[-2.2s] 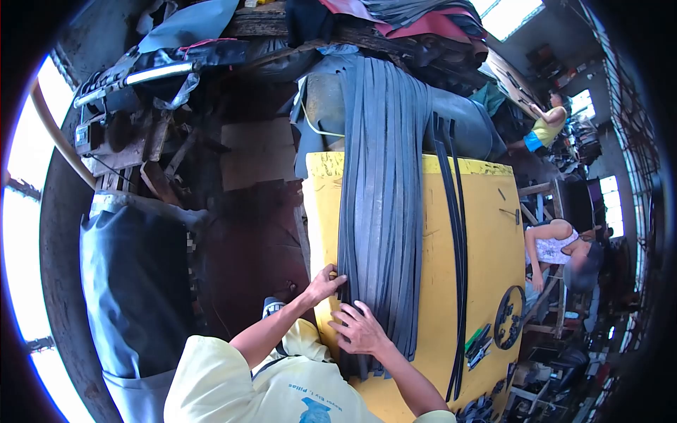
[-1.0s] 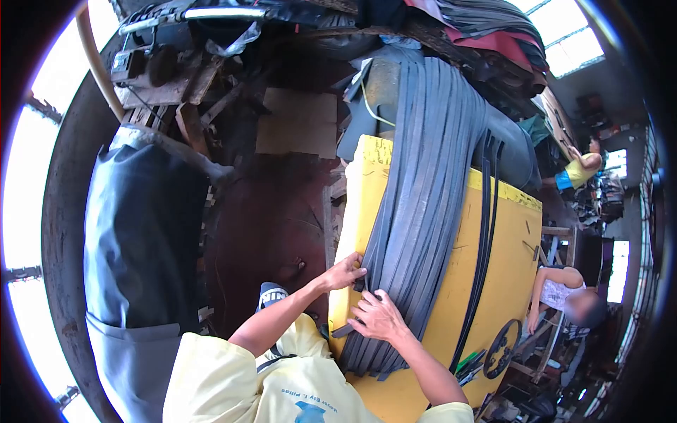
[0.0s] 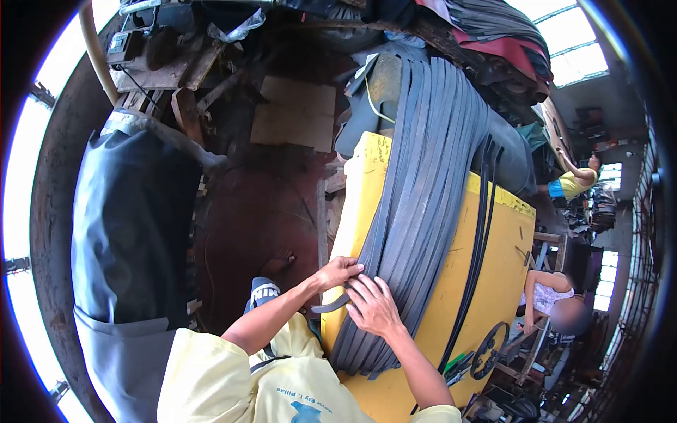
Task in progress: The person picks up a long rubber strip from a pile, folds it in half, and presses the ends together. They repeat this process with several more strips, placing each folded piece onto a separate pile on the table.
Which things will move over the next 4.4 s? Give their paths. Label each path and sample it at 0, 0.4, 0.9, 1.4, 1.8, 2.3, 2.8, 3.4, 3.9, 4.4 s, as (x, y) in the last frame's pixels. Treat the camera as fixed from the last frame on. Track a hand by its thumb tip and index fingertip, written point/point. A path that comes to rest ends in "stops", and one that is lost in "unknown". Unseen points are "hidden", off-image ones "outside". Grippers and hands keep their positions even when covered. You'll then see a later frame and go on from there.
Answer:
long gray rubber strip: hidden (376, 226) (375, 220) (371, 222) (373, 220) (371, 222) (376, 222) (382, 215) (372, 228) (370, 241)
left hand: (363, 268)/(360, 274) (360, 267)/(350, 270) (356, 264)/(357, 272) (347, 257)/(351, 266) (351, 262)/(348, 270) (342, 255)/(343, 263) (360, 239)/(357, 224) (366, 219)/(376, 209) (366, 216)/(371, 206) (373, 222)/(380, 213)
right hand: (351, 307)/(350, 291) (357, 293)/(362, 285) (360, 274)/(371, 271) (366, 256)/(374, 253) (360, 260)/(372, 253) (352, 265)/(357, 260) (357, 274)/(348, 275) (352, 279)/(342, 280) (345, 293)/(335, 293) (328, 315)/(318, 315)

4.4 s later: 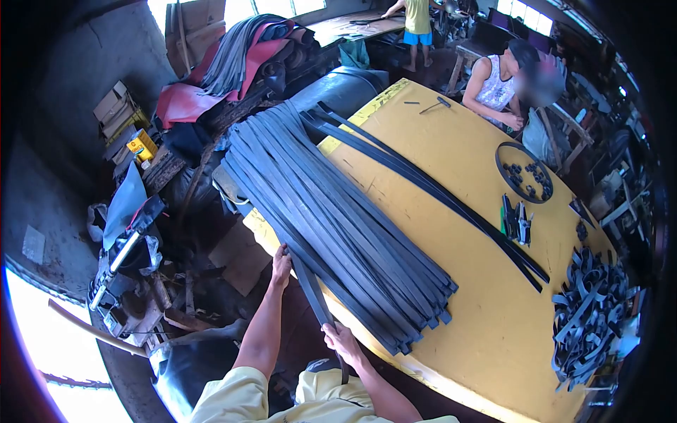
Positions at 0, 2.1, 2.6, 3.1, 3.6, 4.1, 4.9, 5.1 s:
long gray rubber strip: (295, 262) hidden hidden (292, 177) (357, 142) (371, 158) stops

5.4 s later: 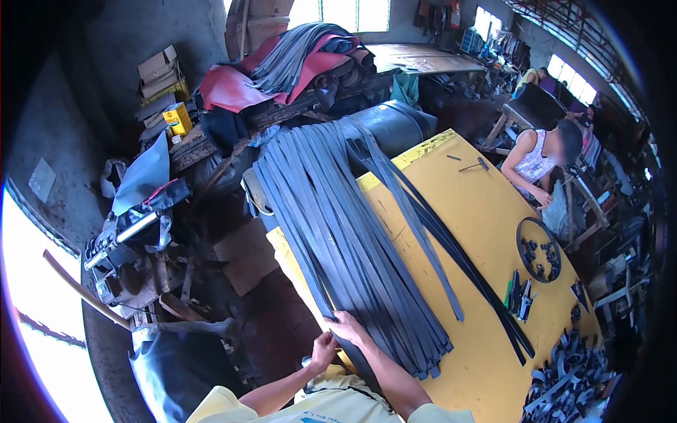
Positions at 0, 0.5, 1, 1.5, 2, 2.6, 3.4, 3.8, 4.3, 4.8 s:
long gray rubber strip: (305, 264) (303, 265) (322, 302) (330, 304) (342, 307) (355, 269) (367, 259) (371, 260) (381, 274) (395, 293)
left hand: (337, 335)/(340, 338) (332, 343)/(337, 341) (319, 272)/(323, 272) unknown
right hand: (324, 319)/(334, 315) (325, 329)/(330, 335) (366, 391)/(375, 391) unknown

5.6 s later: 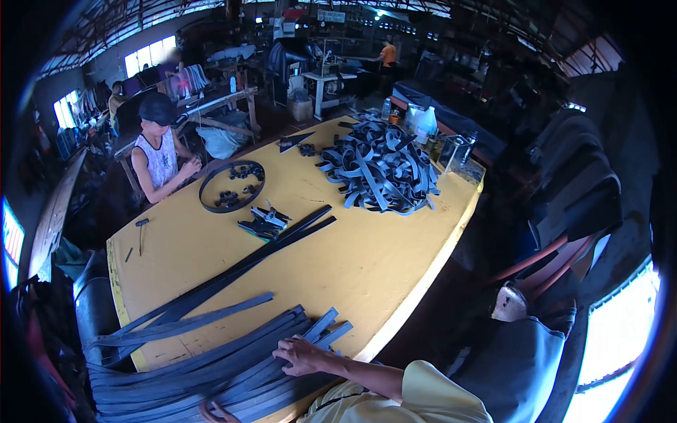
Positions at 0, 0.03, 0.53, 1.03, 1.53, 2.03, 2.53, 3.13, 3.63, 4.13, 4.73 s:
long gray rubber strip: (217, 381) (218, 380) (235, 376) (364, 299) (426, 201) (440, 188) (448, 181) (410, 243) (443, 194) (440, 167) (386, 242)
left hand: (220, 404)/(204, 402) (230, 404)/(214, 400) (197, 404)/(202, 395) outside (430, 206)/(430, 216) (364, 257)/(349, 280) (202, 326)/(192, 358) (245, 335)/(236, 331) (423, 269)/(409, 262) (410, 259)/(400, 256) (360, 301)/(352, 293)
right hand: (286, 366)/(281, 358) (284, 367)/(280, 359) (296, 369)/(294, 356) (406, 290)/(405, 284) (448, 194)/(421, 167) (465, 166)/(459, 164) (456, 213)/(452, 213) (424, 252)/(412, 254) (428, 244)/(404, 252) (411, 243)/(393, 251) (446, 208)/(440, 217)

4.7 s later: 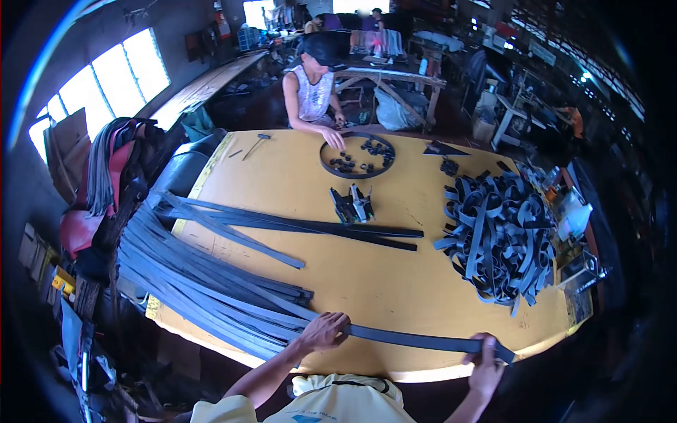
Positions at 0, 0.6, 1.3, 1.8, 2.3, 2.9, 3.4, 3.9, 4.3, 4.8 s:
long gray rubber strip: (296, 312) (262, 307) (290, 244) (305, 251) stops
long gray rubber strip: hidden hidden hidden (197, 292) (194, 287) (231, 258) (239, 307) (247, 297) (272, 305) (286, 307)
left hand: (345, 336)/(346, 324) (176, 262)/(181, 246) (244, 283)/(245, 271) (267, 341)/(267, 336) (289, 317)/(285, 306) (158, 159)/(157, 151) (94, 203)/(97, 208) (330, 329)/(332, 299) (360, 350)/(365, 331) (395, 338)/(398, 318)
right hand: (494, 337)/(480, 340) (513, 372)/(506, 374) (437, 298)/(429, 302) (304, 338)/(309, 326) (311, 322)/(318, 309) (275, 326)/(275, 320) (419, 370)/(435, 370) (357, 339)/(373, 338) (423, 357)/(436, 355) (471, 323)/(476, 313)

